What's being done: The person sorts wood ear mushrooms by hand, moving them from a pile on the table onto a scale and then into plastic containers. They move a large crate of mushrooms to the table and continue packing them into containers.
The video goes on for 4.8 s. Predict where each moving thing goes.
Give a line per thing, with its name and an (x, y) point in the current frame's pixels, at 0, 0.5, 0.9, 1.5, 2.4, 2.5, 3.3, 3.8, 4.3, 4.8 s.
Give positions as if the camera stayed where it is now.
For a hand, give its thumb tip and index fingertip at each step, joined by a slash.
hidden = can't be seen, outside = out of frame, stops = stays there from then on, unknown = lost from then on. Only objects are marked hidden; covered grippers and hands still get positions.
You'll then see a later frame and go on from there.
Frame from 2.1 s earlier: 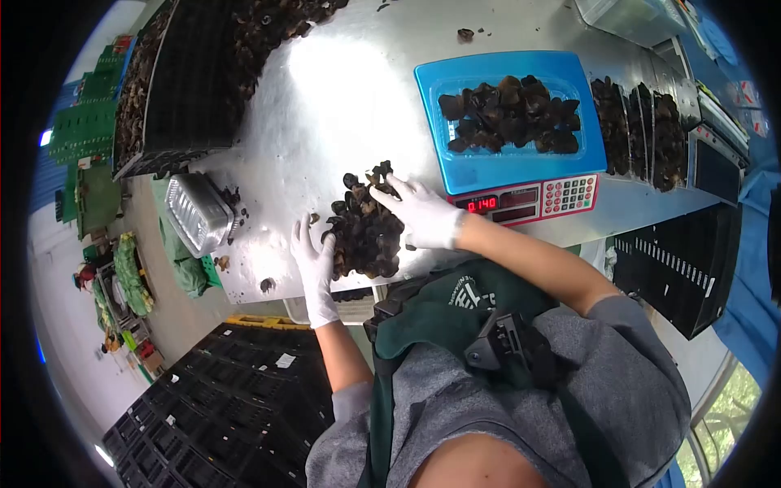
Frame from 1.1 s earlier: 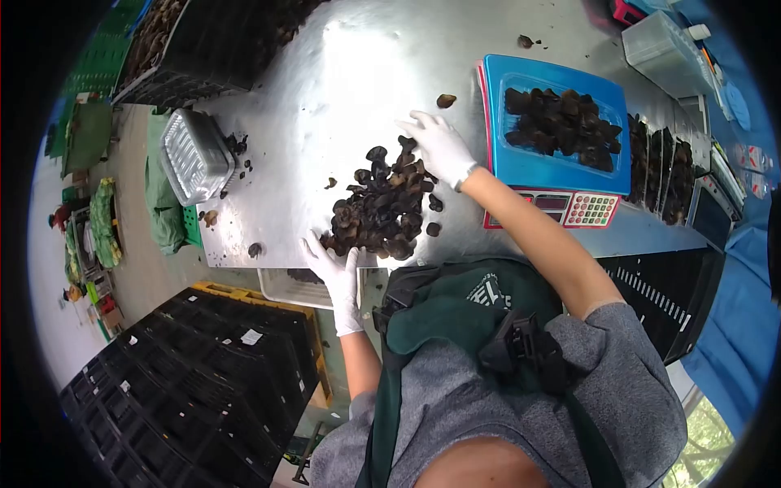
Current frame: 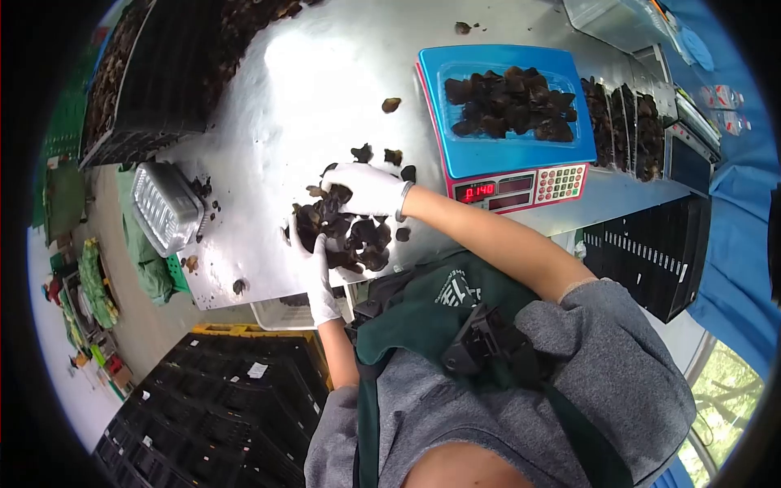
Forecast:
small handful of wood ear mushrooms: (337, 198) (343, 203) (373, 178) (529, 89) (476, 94) (511, 94) hidden hidden hidden hidden
large wood ear mushroom cluster: hidden hidden hidden hidden hidden (468, 100) (480, 101) (481, 91) stops
left hand: (323, 236)/(290, 214) (338, 229)/(318, 207) (321, 233)/(307, 218) (318, 223)/(305, 208) (443, 112)/(451, 85) (441, 108)/(447, 94) (463, 117)/(456, 119) (475, 81)/(473, 55) (431, 100)/(428, 79) (479, 114)/(483, 71)
right hand: (340, 204)/(329, 194) (352, 212)/(336, 190) (372, 188)/(361, 187) (512, 92)/(507, 82) (486, 86)/(479, 77) (510, 87)/(507, 83) (532, 96)/(534, 81) (543, 109)/(541, 98) (572, 121)/(568, 110) (578, 150)/(574, 141)

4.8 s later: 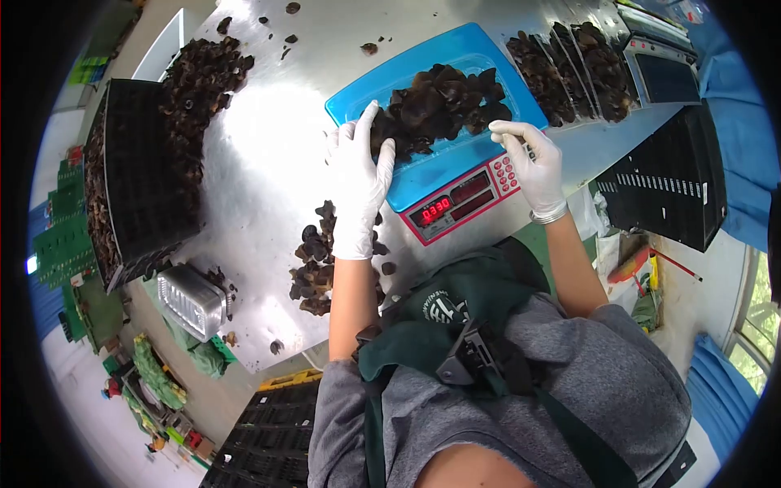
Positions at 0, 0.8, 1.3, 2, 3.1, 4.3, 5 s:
left hand: (391, 145)/(374, 103) (343, 167)/(326, 148) (354, 172)/(348, 152) (312, 385)/(298, 399) (322, 309)/(314, 297) (334, 254)/(332, 241) (375, 162)/(344, 132)
right hand: (504, 135)/(496, 126) (438, 68)/(423, 63) (425, 147)/(415, 143) (404, 269)/(388, 260) (484, 138)/(474, 125) (502, 116)/(489, 115) (521, 100)/(514, 78)

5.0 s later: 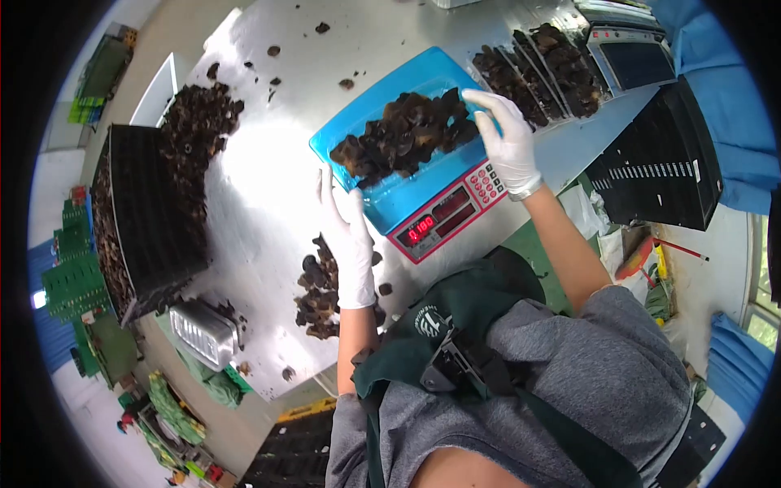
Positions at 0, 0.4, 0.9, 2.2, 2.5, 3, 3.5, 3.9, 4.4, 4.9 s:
clear plastic tray of mushrooms: (403, 138) (403, 138) (403, 138) (392, 157) (465, 108) (464, 102) (474, 115) stops
clear plastic tray: hidden hidden hidden hidden hidden hidden hidden hidden (193, 337) (162, 334)
left hand: (355, 190)/(326, 166) (407, 147)/(389, 111) (309, 193)/(300, 178) (329, 201)/(330, 194) (385, 93)/(386, 90) (422, 63)/(423, 61) (434, 76)/(432, 74) (300, 153)/(295, 140) (205, 324)/(206, 330) (184, 336)/(189, 339)
right hand: (479, 114)/(469, 94) (410, 135)/(400, 99) (566, 115)/(555, 109) (455, 140)/(458, 130) (524, 142)/(533, 139) (487, 147)/(496, 153) (510, 148)/(505, 157) (534, 149)/(532, 159) (444, 207)/(442, 217) (414, 258)/(412, 263)

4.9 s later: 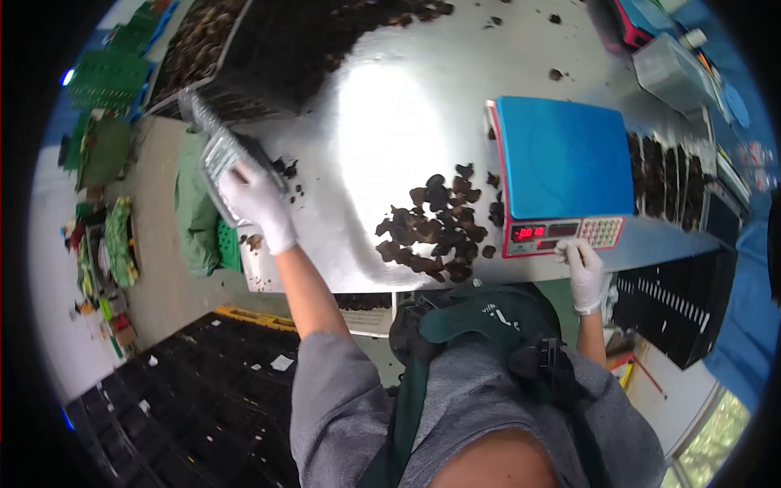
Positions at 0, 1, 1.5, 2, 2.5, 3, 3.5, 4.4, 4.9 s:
clear plastic tray: (220, 137) (578, 156) stops
large handful of wood ear mushrooms: (434, 227) (425, 228) (425, 208) (583, 147) (578, 156) stops
small bunch of wood ear mushrooms: hidden hidden hidden hidden (482, 240) (462, 246) (461, 245) (643, 168) (668, 195)
left hand: (245, 158)/(246, 167) (434, 255)/(389, 211) (430, 227)/(421, 192) (577, 161)/(582, 124) (467, 109)/(470, 84) (436, 221)/(441, 210) (443, 252)/(446, 228) (572, 189)/(599, 149) (458, 169)/(451, 136)
right hand: (568, 244)/(560, 246) (439, 250)/(424, 205) (437, 226)/(431, 191) (591, 161)/(590, 128) (547, 211)/(538, 186) (469, 229)/(461, 210) (458, 257)/(456, 231) (626, 177)/(622, 159) (652, 187)/(653, 172)

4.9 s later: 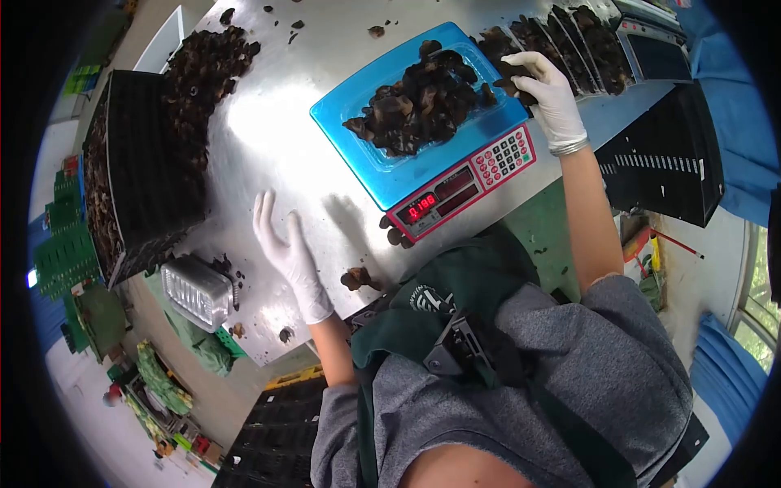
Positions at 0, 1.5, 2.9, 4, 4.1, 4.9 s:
left hand: (294, 213)/(270, 193) (279, 286)/(255, 282) (342, 119)/(329, 98) (358, 145)/(333, 124) (371, 148)/(348, 126) (349, 146)/(343, 137)
right hand: (515, 79)/(506, 62) (311, 237)/(317, 234) (449, 123)/(436, 89) (464, 134)/(455, 125) (453, 142)/(446, 128) (495, 68)/(496, 58)

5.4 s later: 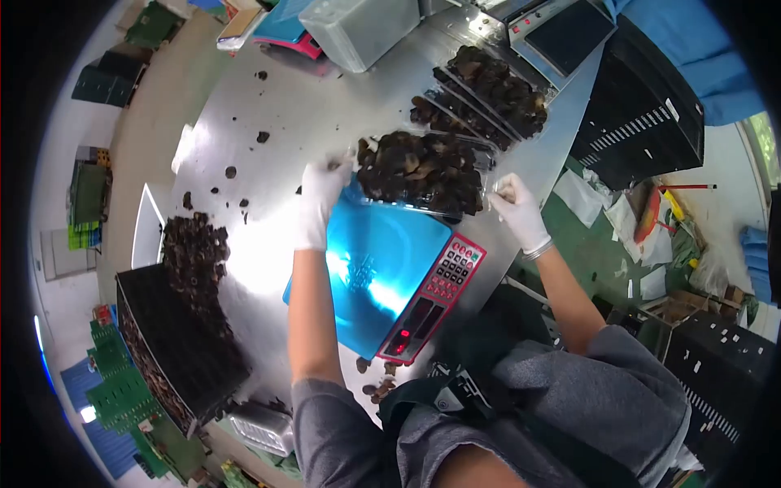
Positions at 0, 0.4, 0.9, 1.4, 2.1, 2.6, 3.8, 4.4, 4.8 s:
clear plastic tray: (422, 173) (437, 158) (426, 173) stops
empty clear plastic tray: hidden hidden (250, 443) (257, 432) (256, 432) (336, 270) (345, 250) stops
large handful of wood ear mushrooms: (420, 172) (437, 158) (426, 173) stops
handful of wood ear mushroom pieces: hidden hidden (378, 381) (378, 381) (378, 381) (378, 381) (373, 384) (360, 384) (329, 380)
left hand: (350, 159)/(348, 162) (390, 125)/(390, 120) (264, 414)/(258, 413) (261, 424)/(264, 425) (257, 424)/(264, 425) (354, 303)/(343, 301) (387, 395)/(353, 392) (380, 386)/(342, 389) (339, 384)/(318, 373)
right hand: (487, 195)/(494, 193) (481, 200)/(487, 205) (495, 213)/(492, 221) (479, 265)/(476, 270) (466, 292)/(463, 296) (400, 379)/(398, 375) (391, 366)/(364, 362) (369, 371)/(339, 367) (336, 381)/(317, 378)

